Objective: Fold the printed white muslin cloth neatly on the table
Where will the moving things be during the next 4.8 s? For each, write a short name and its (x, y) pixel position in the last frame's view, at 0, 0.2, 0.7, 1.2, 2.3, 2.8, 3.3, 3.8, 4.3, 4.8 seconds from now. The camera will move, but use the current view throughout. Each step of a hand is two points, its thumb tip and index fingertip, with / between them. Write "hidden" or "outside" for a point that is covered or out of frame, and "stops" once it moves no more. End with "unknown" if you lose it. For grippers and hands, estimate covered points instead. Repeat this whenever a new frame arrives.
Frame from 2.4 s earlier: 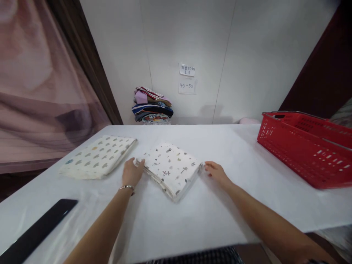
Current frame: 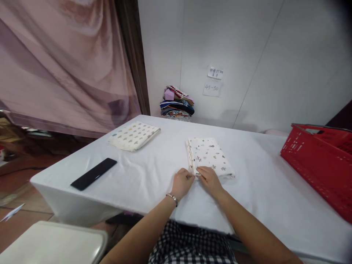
left hand: (193, 176)/(192, 178) (190, 168)/(191, 170) (198, 164)/(194, 170) (195, 165)/(195, 168) (195, 159)/(193, 163) (194, 156)/(192, 159) (191, 154)/(191, 156) (192, 156)/(191, 156) (195, 161)/(196, 159) (206, 174)/(205, 166)
right hand: (198, 175)/(195, 170) (199, 176)/(196, 170) (202, 177)/(197, 171) (203, 176)/(197, 172) (202, 177)/(197, 172) (202, 177)/(197, 172) (201, 177)/(196, 169) (199, 179)/(193, 171) (217, 181)/(210, 171) (234, 178)/(232, 172)

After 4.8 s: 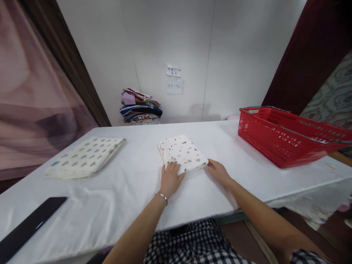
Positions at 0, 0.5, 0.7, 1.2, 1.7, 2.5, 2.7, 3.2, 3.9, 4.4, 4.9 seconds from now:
left hand: (183, 172)/(181, 165) (181, 176)/(180, 167) (180, 177)/(179, 167) (179, 176)/(180, 169) (180, 177)/(180, 169) (181, 176)/(180, 169) (179, 163)/(179, 160) (164, 155)/(165, 152) (161, 154)/(164, 152) stops
right hand: (208, 167)/(206, 162) (206, 164)/(203, 159) (206, 165)/(203, 159) (208, 163)/(203, 159) (209, 162)/(205, 158) (183, 167)/(183, 160) (184, 167)/(183, 160) (181, 159)/(179, 157) (162, 147)/(164, 148) (164, 147)/(165, 149) (163, 150)/(163, 147)

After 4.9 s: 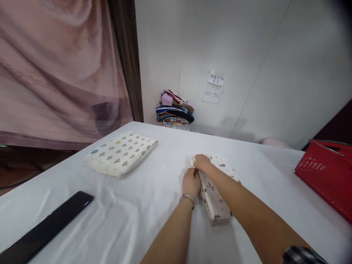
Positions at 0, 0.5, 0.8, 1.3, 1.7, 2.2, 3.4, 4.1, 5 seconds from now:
white muslin cloth with small prints: (219, 184) (219, 182) (219, 183) (218, 184) (218, 183) (218, 184) (220, 184) (234, 178) (233, 179)
left hand: (196, 172)/(200, 171) (196, 173)/(200, 171) (196, 172)/(199, 171) (197, 171)/(198, 167) (200, 171)/(199, 170) (198, 170)/(199, 172) (199, 174)/(202, 172) (205, 177)/(206, 176) (198, 176)/(199, 172)
right hand: (196, 165)/(195, 161) (197, 161)/(196, 160) (196, 162)/(195, 160) (195, 162)/(195, 163) (197, 157)/(193, 153) (195, 154)/(192, 153) (232, 174)/(235, 167) (243, 164)/(241, 158) (203, 171)/(204, 171)

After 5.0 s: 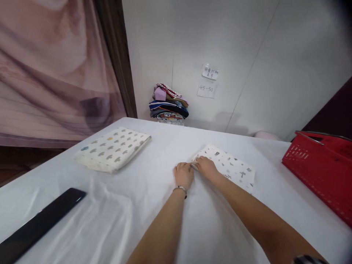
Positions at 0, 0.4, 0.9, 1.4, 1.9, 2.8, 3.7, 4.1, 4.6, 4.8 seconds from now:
left hand: (191, 168)/(192, 165) (190, 168)/(192, 166) (192, 169)/(194, 159) (192, 170)/(193, 160) (196, 159)/(194, 159) (205, 188)/(196, 180) (199, 175)/(197, 176) stops
right hand: (196, 164)/(197, 164) (196, 163)/(196, 164) (196, 166)/(195, 165) (226, 191)/(222, 178) (255, 192)/(256, 185) (250, 176)/(248, 167) (205, 176)/(200, 173) (200, 158)/(196, 159) (196, 158)/(194, 158) (195, 159)/(193, 157)

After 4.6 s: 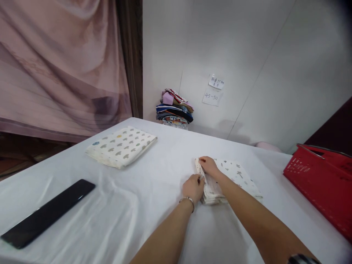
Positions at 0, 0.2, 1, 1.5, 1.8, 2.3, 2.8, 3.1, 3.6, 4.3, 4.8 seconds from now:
right hand: (200, 162)/(198, 161) (199, 162)/(197, 161) (204, 178)/(205, 181) (207, 178)/(205, 182) (207, 178)/(206, 181) (203, 181)/(204, 181) (207, 181)/(206, 182) (203, 180)/(205, 182) (205, 182)/(206, 182) stops

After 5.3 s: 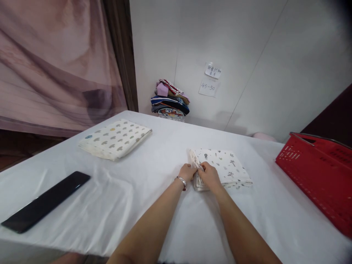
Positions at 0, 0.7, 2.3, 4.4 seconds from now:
right hand: (200, 169)/(199, 169) (200, 169)/(199, 168) (200, 169)/(199, 169) (241, 172)/(243, 175)

